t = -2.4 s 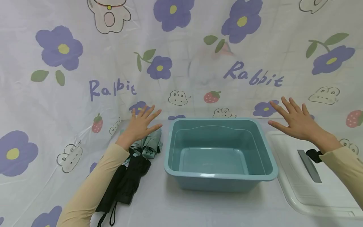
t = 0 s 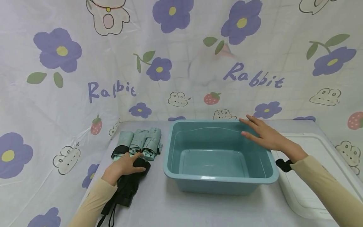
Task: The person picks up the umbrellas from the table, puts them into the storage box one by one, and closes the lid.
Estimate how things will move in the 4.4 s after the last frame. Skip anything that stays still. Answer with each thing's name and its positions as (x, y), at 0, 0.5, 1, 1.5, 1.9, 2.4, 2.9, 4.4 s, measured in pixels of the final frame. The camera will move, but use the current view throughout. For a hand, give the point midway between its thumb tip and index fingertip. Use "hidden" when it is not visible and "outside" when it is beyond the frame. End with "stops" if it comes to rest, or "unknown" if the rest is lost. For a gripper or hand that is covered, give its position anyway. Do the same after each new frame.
black folded umbrella: (132, 183) (132, 183) (131, 183) (131, 182) (133, 178) (135, 171) (139, 168) (152, 145)
left hand: (150, 158) (150, 161) (149, 163) (149, 162) (149, 158) (149, 151) (152, 147) (160, 125)

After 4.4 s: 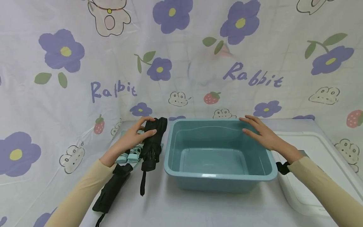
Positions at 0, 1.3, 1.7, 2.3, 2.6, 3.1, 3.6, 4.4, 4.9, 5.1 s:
black folded umbrella: (153, 143) (189, 142) (195, 145) (199, 144) (205, 144) (215, 147) (221, 147) (232, 150) (237, 153) (239, 156)
left hand: (160, 124) (193, 123) (199, 125) (202, 124) (208, 124) (216, 126) (221, 127) (230, 132) (235, 136) (237, 139)

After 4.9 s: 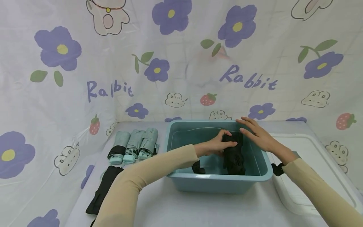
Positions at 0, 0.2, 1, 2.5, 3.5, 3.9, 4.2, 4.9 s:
black folded umbrella: (234, 153) (235, 156) (236, 160) stops
left hand: (232, 137) (233, 140) (233, 146) (231, 149) (230, 143) (227, 142) (224, 140) (211, 132)

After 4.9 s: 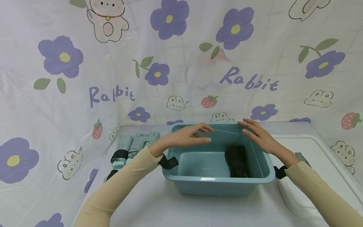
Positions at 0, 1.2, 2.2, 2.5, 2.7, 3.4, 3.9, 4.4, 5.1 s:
black folded umbrella: (111, 176) (111, 176) (111, 176) (111, 176) (111, 176) (111, 176) (111, 176) (111, 176) (115, 190)
left hand: (211, 134) (189, 131) (174, 138) (171, 140) (169, 142) (164, 155) (156, 161) (149, 167) (136, 177)

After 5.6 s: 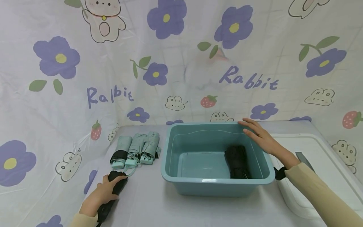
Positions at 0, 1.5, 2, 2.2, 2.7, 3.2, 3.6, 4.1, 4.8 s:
black folded umbrella: (109, 196) (117, 195) (121, 191) (122, 188) (125, 182) (128, 178) (132, 174) (138, 166) (149, 153)
left hand: (130, 180) (135, 175) (137, 170) (137, 168) (139, 163) (140, 158) (143, 154) (147, 147) (156, 135)

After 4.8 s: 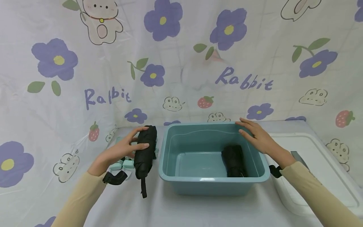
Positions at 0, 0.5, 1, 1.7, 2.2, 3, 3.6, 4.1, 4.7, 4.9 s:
black folded umbrella: (145, 151) (153, 147) (163, 145) (179, 144) (194, 145) (211, 151) (217, 155) (219, 160) stops
left hand: (153, 135) (161, 131) (170, 129) (186, 128) (199, 130) (214, 135) (219, 141) (221, 147) (222, 151) (222, 151)

